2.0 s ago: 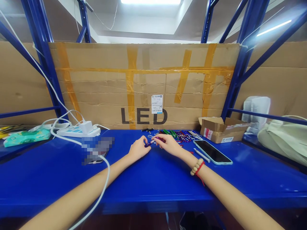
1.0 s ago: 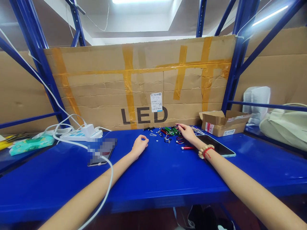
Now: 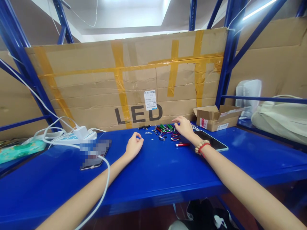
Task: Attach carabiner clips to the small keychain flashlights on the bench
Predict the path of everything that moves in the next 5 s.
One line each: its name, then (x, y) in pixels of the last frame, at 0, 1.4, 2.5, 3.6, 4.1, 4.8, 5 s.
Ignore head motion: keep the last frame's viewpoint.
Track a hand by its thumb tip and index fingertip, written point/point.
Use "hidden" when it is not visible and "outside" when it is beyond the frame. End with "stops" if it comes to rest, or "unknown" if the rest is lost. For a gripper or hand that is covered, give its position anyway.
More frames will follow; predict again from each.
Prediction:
black mini flashlight body: (141, 128) hidden (131, 130) (127, 127) (128, 128) (131, 133) (132, 135)
left hand: (141, 140)/(142, 138) (149, 127)/(147, 127) (132, 130)/(132, 131) (126, 126)/(129, 126) (125, 123)/(125, 130) (133, 129)/(133, 125) (134, 131)/(133, 130)
right hand: (176, 123)/(171, 123) (181, 118)/(176, 120) (169, 133)/(165, 134) (163, 136)/(160, 139) (150, 142)/(147, 143) (130, 151)/(128, 150) (130, 152)/(130, 152)

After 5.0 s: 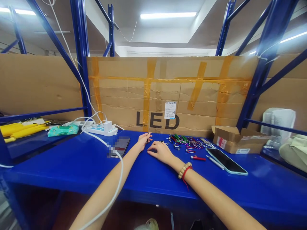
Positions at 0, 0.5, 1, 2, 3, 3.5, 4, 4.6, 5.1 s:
black mini flashlight body: (149, 137) (153, 137) (152, 136) (158, 140) (155, 138) (157, 139) stops
left hand: (152, 134)/(152, 133) (160, 139)/(157, 136) (159, 135)/(158, 138) (164, 143)/(163, 141) (163, 140)/(161, 137) (165, 142)/(163, 139) stops
right hand: (148, 152)/(147, 151) (153, 155)/(154, 155) (154, 155)/(155, 156) (165, 137)/(163, 138) (162, 152)/(162, 151) (162, 152)/(163, 152) (163, 149)/(160, 148) (162, 149)/(160, 146) (166, 143)/(165, 143)

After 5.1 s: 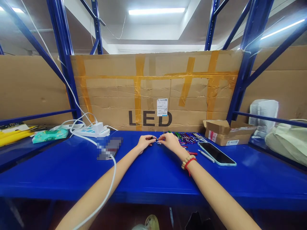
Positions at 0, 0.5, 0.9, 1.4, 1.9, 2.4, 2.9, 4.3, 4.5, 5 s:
left hand: (158, 140)/(157, 138) (158, 141)/(158, 139) (157, 141)/(157, 139) (159, 142)/(157, 140) (156, 142)/(156, 139) (154, 140)/(154, 137) (153, 139)/(152, 137) (147, 138)/(152, 139) (151, 139)/(152, 140) (152, 139)/(151, 141)
right hand: (159, 141)/(158, 141) (156, 137)/(154, 137) (155, 139)/(154, 139) (161, 129)/(160, 131) (155, 141)/(154, 140) (154, 139)/(152, 138) (154, 138)/(154, 136) (157, 145)/(155, 145) (159, 144)/(158, 138) (164, 137)/(162, 136)

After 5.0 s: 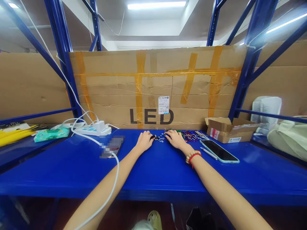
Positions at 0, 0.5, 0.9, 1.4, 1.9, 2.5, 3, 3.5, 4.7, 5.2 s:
black mini flashlight body: (153, 137) (152, 136) (154, 137) (154, 136) (154, 137) (153, 135) (152, 128) (150, 133) (152, 136) (152, 137)
left hand: (154, 137)/(153, 139) (154, 136)/(153, 138) (156, 137)/(155, 139) (156, 136)/(155, 138) (156, 137)/(155, 139) (155, 135)/(153, 139) (153, 129)/(155, 128) (148, 136)/(152, 137) (155, 134)/(154, 139) (155, 135)/(152, 142)
right hand: (166, 135)/(164, 134) (161, 137)/(160, 140) (166, 137)/(162, 137) (159, 133)/(156, 130) (159, 135)/(155, 132) (164, 128)/(162, 123) (161, 129)/(158, 125) (162, 131)/(159, 127) (153, 146)/(155, 145) (158, 137)/(157, 137)

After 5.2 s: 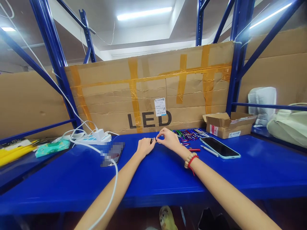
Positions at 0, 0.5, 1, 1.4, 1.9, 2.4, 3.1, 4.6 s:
right hand: (157, 140)/(157, 140) (154, 140)/(154, 141) (154, 142)/(154, 142) (174, 129)/(174, 130) (162, 130)/(164, 129) (163, 132)/(167, 130) (153, 136)/(153, 136) (153, 139)/(152, 140)

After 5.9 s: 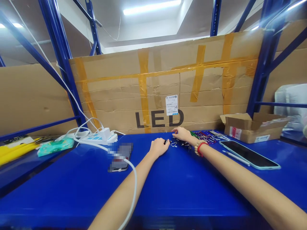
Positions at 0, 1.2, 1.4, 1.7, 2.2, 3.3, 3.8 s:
right hand: (173, 135)/(172, 132) (169, 132)/(173, 132) (168, 131)/(172, 130) (167, 133)/(172, 131) (171, 138)/(171, 137) (186, 127)/(184, 128) (191, 135)/(190, 136)

